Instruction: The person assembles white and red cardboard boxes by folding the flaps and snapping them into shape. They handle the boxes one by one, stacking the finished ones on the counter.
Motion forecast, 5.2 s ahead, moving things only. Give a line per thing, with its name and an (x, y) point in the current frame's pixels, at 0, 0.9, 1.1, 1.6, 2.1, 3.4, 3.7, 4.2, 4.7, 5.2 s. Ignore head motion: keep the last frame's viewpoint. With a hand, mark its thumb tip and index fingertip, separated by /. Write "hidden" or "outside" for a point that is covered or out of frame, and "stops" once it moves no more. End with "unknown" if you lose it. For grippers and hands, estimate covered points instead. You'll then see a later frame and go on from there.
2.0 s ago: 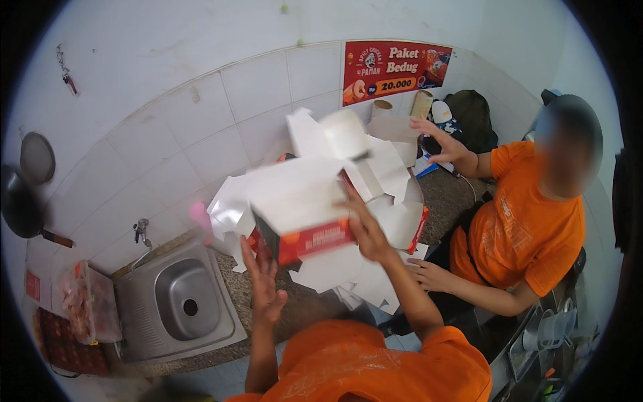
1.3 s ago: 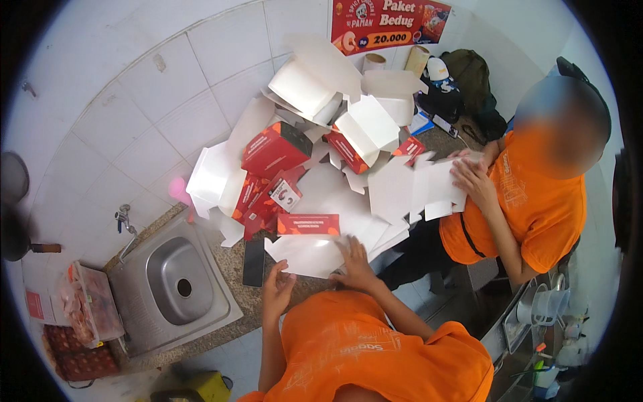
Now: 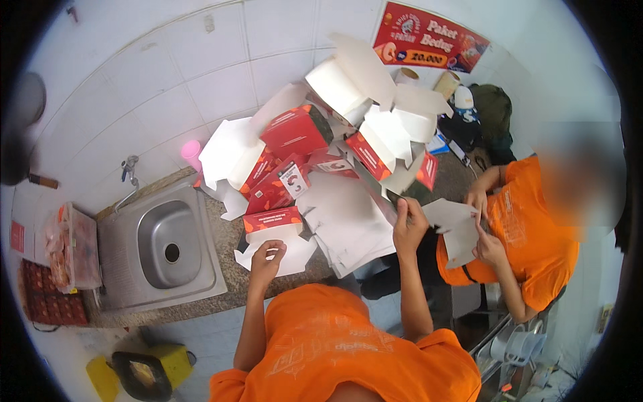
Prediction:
red and white cardboard box: (376, 196) (319, 253) (316, 233) (254, 179) (251, 203) (248, 189) (320, 258) (308, 270) (319, 259) (317, 278)
left hand: (283, 247)/(281, 244) (300, 257)/(296, 238) (286, 262)/(276, 242) (284, 226)/(278, 206) (281, 216)/(280, 201) (303, 220)/(310, 212) (305, 254)/(306, 248) (293, 264)/(290, 248) (265, 278)/(275, 248) (320, 294)/(322, 280)
right hand: (400, 201)/(399, 202) (345, 241)/(348, 223) (368, 215)/(367, 202) (295, 282)/(288, 234) (355, 249)/(352, 224) (328, 227)/(320, 212) (333, 237)/(332, 221) (311, 270)/(309, 254) (359, 233)/(352, 218) (316, 258)/(315, 245)

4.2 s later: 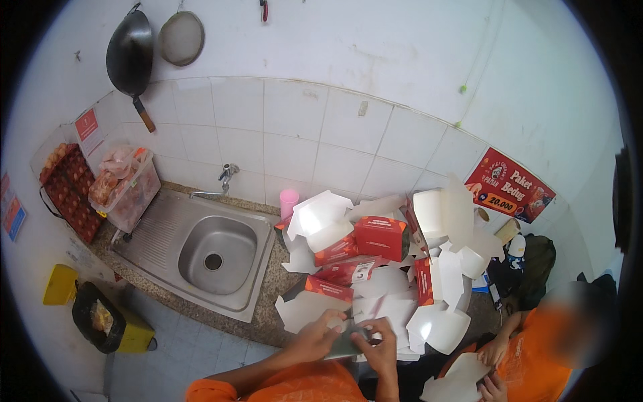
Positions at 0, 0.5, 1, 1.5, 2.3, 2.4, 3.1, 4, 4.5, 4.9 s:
red and white cardboard box: (347, 340) (367, 333) (350, 349) (357, 352) (357, 354) (357, 352) (367, 333) (358, 339) (348, 354) (345, 362)
left hand: (338, 330)/(341, 317) (320, 329)/(336, 311) (344, 362)/(349, 353) (349, 348)/(351, 348) (348, 352)/(349, 357) (347, 350)/(349, 356) (353, 323)/(357, 331) (353, 331)/(353, 338) (346, 347)/(344, 352) (349, 360)/(344, 359)
right hand: (350, 340)/(355, 328) (408, 324)/(402, 314) (361, 333)/(363, 323) (368, 332)/(370, 321) (363, 344)/(362, 333) (365, 343)/(365, 330) (380, 303)/(378, 294) (369, 330)/(373, 319) (359, 344)/(355, 336) (354, 343)/(352, 339)

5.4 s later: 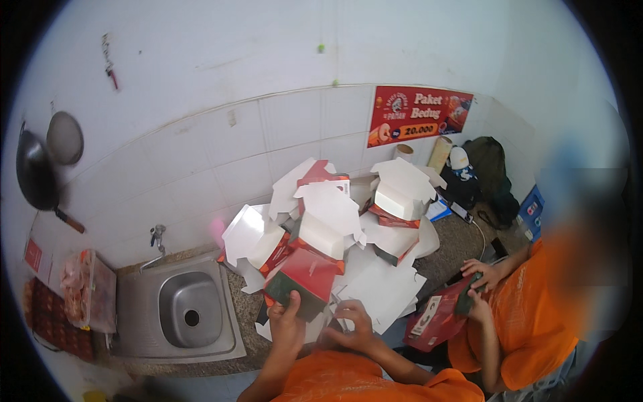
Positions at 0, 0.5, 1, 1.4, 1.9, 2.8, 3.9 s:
red and white cardboard box: (304, 281) (299, 272) (305, 276) (350, 276) (367, 326) (296, 263) (359, 172)
left hand: (293, 293)/(300, 286) (285, 294)/(295, 284) (302, 300)/(316, 286) (320, 293)/(344, 283) (316, 322)/(323, 302) (271, 302)/(281, 278) (292, 315)/(266, 269)
right hand: (324, 328)/(334, 314) (322, 307)/(318, 294) (332, 308)/(334, 301) (345, 304)/(358, 295) (362, 291)/(349, 279) (370, 285)/(367, 266) (380, 203)/(393, 179)

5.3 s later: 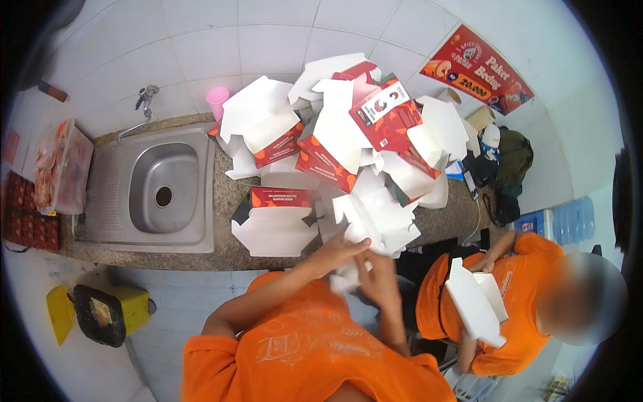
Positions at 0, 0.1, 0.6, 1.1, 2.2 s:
red and white cardboard box: (364, 239) (357, 239) (350, 186) (257, 224) (258, 185)
left hand: (361, 241)/(361, 230) (349, 239)/(348, 228) (332, 251)/(305, 192) (270, 215)/(269, 199) (298, 222)/(300, 201)
right hand: (358, 257)/(356, 251) (367, 254)/(364, 246) (357, 256)/(357, 244) (305, 258)/(304, 221) (305, 240)/(306, 219)

